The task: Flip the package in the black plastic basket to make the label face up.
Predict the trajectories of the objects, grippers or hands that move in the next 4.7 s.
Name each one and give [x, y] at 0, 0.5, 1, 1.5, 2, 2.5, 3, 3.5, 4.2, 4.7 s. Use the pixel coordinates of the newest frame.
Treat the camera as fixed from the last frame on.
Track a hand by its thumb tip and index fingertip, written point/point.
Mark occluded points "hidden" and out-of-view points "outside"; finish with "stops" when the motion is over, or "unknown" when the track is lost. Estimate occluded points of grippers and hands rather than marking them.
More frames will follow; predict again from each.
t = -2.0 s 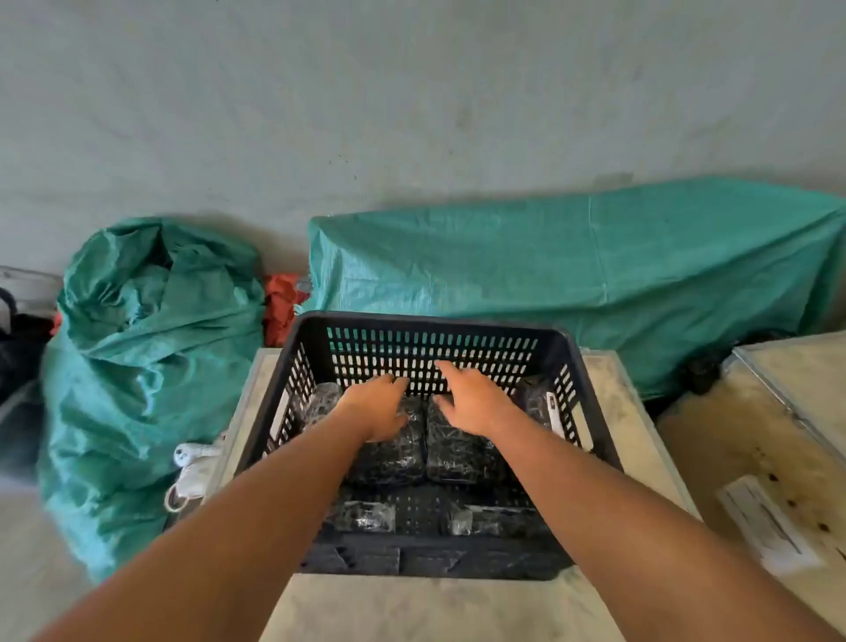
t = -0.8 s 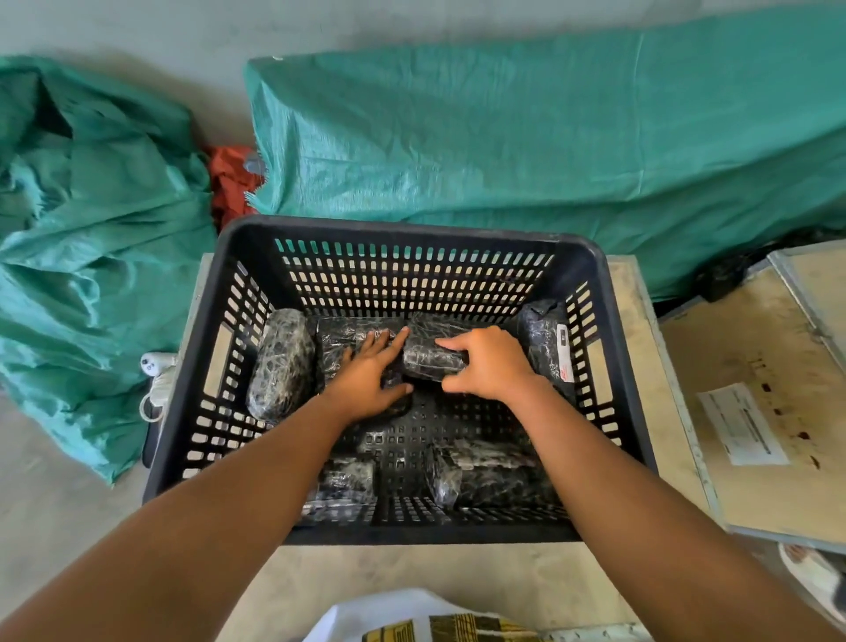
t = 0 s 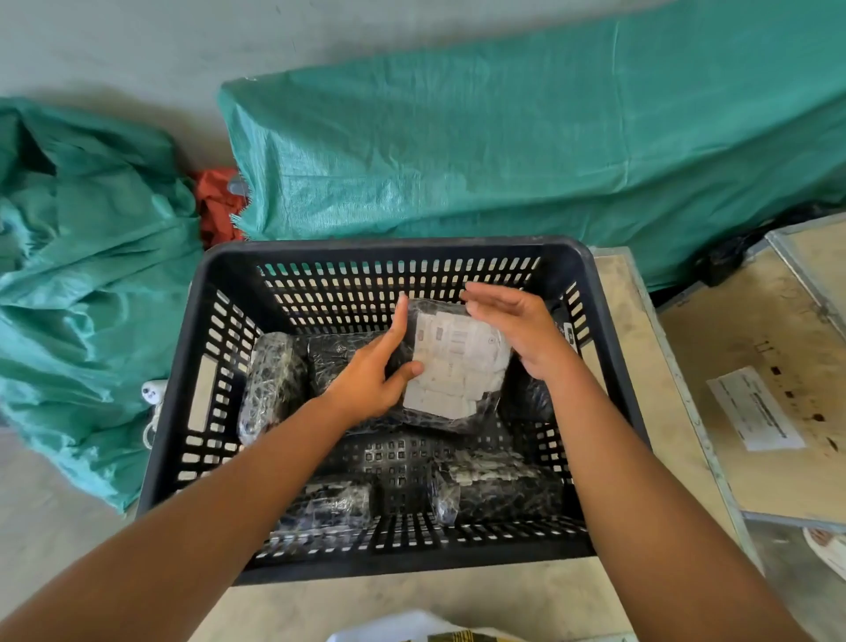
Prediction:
black parcel with red-printed label: [535, 377] [535, 377] [535, 377] [535, 377] [529, 368] [514, 365] [531, 372] [592, 449] [579, 601] [482, 399]
left hand: [424, 364]/[403, 296] [424, 345]/[419, 309] [440, 375]/[433, 324] [436, 382]/[427, 333] [429, 409]/[436, 363] [430, 409]/[436, 363] [462, 412]/[467, 345] [507, 408]/[483, 308] [421, 316]/[434, 257] [458, 368]/[426, 302]
right hand: [466, 312]/[465, 289] [458, 386]/[454, 310] [465, 377]/[463, 319] [476, 379]/[467, 339] [513, 372]/[538, 316] [492, 392]/[508, 327] [515, 374]/[532, 324] [545, 311]/[553, 273] [506, 398]/[549, 270] [475, 398]/[500, 311]

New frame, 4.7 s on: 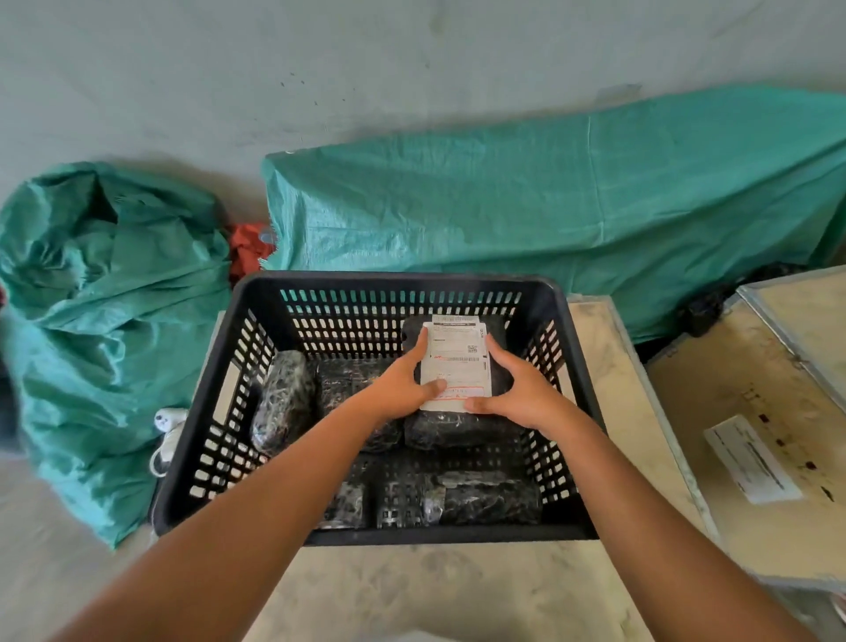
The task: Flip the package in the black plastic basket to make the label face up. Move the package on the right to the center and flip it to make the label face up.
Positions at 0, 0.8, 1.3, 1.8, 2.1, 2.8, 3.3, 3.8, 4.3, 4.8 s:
black parcel with red-printed label: [456, 377] [447, 376] [447, 433] stops
black wrapped package with handwritten label: [481, 500] [481, 500] [481, 500] [481, 492] [477, 487] [455, 434] [479, 364] [467, 353] [452, 365] [451, 368]
left hand: [448, 382]/[423, 327] [433, 394]/[417, 338] [458, 393]/[465, 366] [450, 513]/[468, 485] [438, 524]/[474, 478] [414, 405]/[436, 368] [434, 349]/[451, 305] [455, 392]/[439, 311] [444, 395]/[425, 319] [441, 396]/[420, 326]
right hand: [462, 409]/[487, 338] [450, 413]/[471, 345] [476, 415]/[481, 360] [515, 521]/[491, 488] [511, 500]/[489, 472] [504, 447]/[490, 404] [505, 409]/[508, 343] [486, 372]/[490, 311] [467, 385]/[481, 324] [466, 387]/[480, 332]

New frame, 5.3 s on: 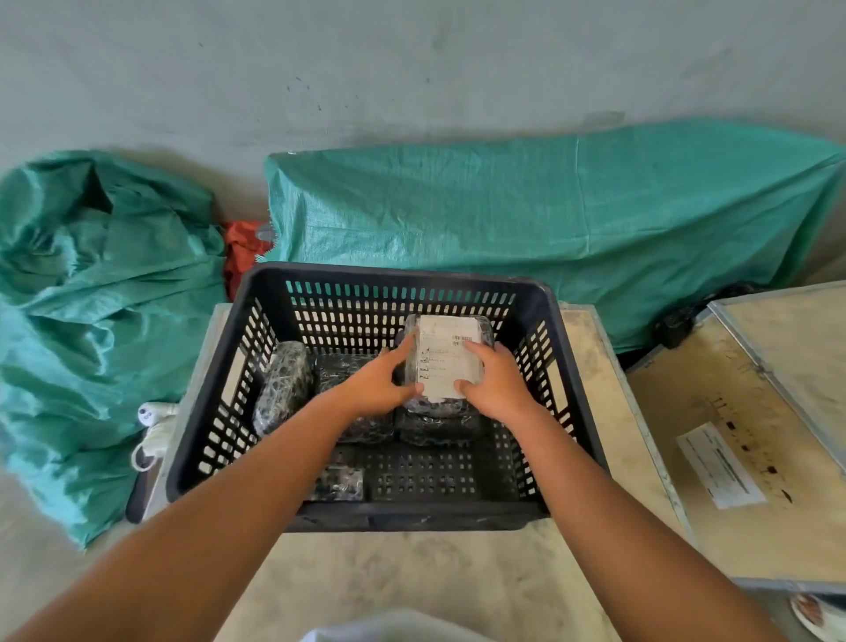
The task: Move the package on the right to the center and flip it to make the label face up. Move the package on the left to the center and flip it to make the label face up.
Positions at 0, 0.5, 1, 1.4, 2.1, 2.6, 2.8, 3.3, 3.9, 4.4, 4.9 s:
black wrapped package with creased label: [353, 394] [353, 394] [353, 394] [343, 383] [343, 362] [349, 354] [349, 361] [313, 335] [336, 382] [346, 375] [344, 376]
left hand: [424, 386]/[414, 332] [267, 351]/[276, 320] [229, 377]/[259, 337] [227, 376]/[261, 333] [240, 369]/[261, 338] [310, 380]/[296, 277] [320, 381]/[336, 287] [321, 349]/[304, 288] [334, 414]/[329, 340] [329, 404]/[334, 355] [340, 409]/[333, 357]
right hand: [456, 383]/[468, 343] [337, 392]/[344, 353] [354, 453]/[340, 376] [342, 427]/[338, 372] [369, 344]/[369, 310] [401, 306]/[386, 288] [404, 300]/[390, 282] [347, 377]/[362, 307] [348, 424]/[373, 363] [367, 406]/[377, 365] [365, 412]/[378, 364]

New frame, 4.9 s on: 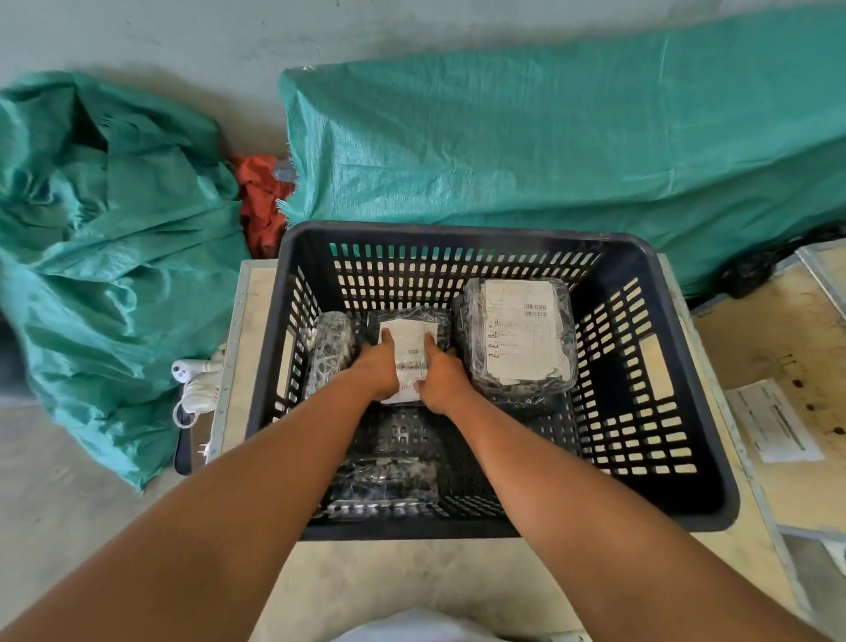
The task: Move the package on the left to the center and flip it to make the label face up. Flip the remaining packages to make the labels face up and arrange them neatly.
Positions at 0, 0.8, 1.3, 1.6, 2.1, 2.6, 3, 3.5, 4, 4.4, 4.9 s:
black wrapped package with creased label: [407, 355] [398, 411] stops
plastic-wrapped package with barcode label: [329, 355] [325, 385] [326, 392] [331, 389] [359, 413] [395, 462] [361, 355] [404, 342] [407, 337] [403, 344] [402, 346]
left hand: [395, 382]/[381, 323] [278, 342]/[274, 300] [281, 353]/[282, 314] [285, 355]/[283, 311] [292, 346]/[268, 266] [362, 379]/[392, 310] [343, 320]/[352, 257] [397, 332]/[399, 270] [389, 345]/[389, 289] [387, 352]/[385, 300] [389, 353]/[388, 301]
right hand: [421, 384]/[431, 330] [321, 377]/[328, 332] [312, 406]/[329, 368] [335, 394]/[338, 351] [403, 355]/[374, 338] [509, 308]/[464, 282] [470, 290]/[471, 201] [422, 356]/[442, 272] [408, 350]/[426, 284] [413, 357]/[429, 298] [415, 356]/[433, 301]

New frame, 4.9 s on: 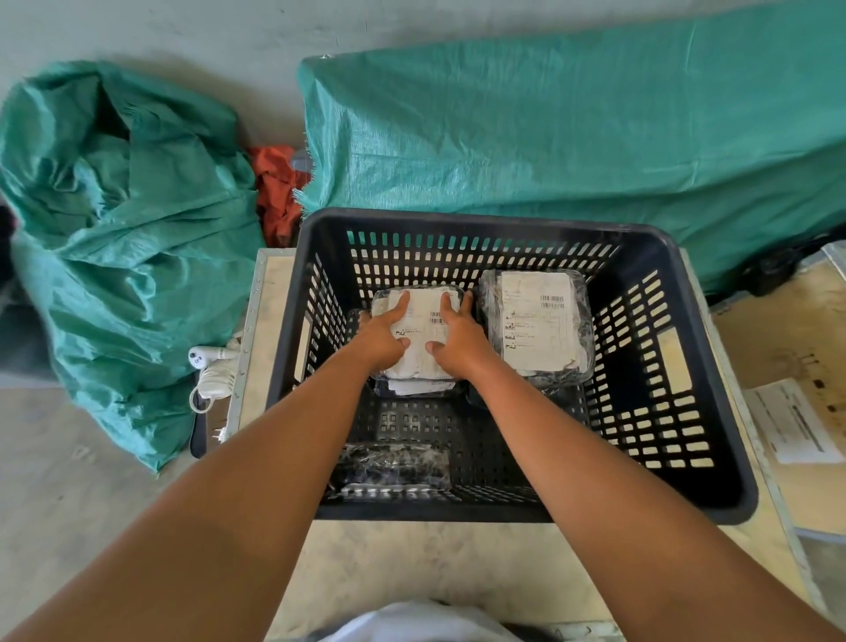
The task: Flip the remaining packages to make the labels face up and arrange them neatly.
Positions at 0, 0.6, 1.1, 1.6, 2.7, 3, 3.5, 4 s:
plastic-wrapped package with barcode label: [419, 334] [415, 407] stops
plastic-wrapped package with barcode label: [391, 470] [391, 470] [402, 459] [405, 451] [448, 315] [435, 297] [427, 310] [424, 319]
left hand: [404, 343]/[404, 291] [404, 359]/[407, 312] [363, 472]/[394, 432] [365, 462]/[405, 404] [421, 368]/[425, 247] [420, 351]/[406, 235] [427, 355]/[403, 257] [420, 353]/[399, 274]
right hand: [430, 347]/[448, 292] [448, 379]/[445, 347] [434, 486]/[423, 460] [431, 465]/[412, 449] [484, 353]/[503, 256] [462, 324]/[477, 235] [445, 329]/[454, 261] [439, 332]/[451, 283]

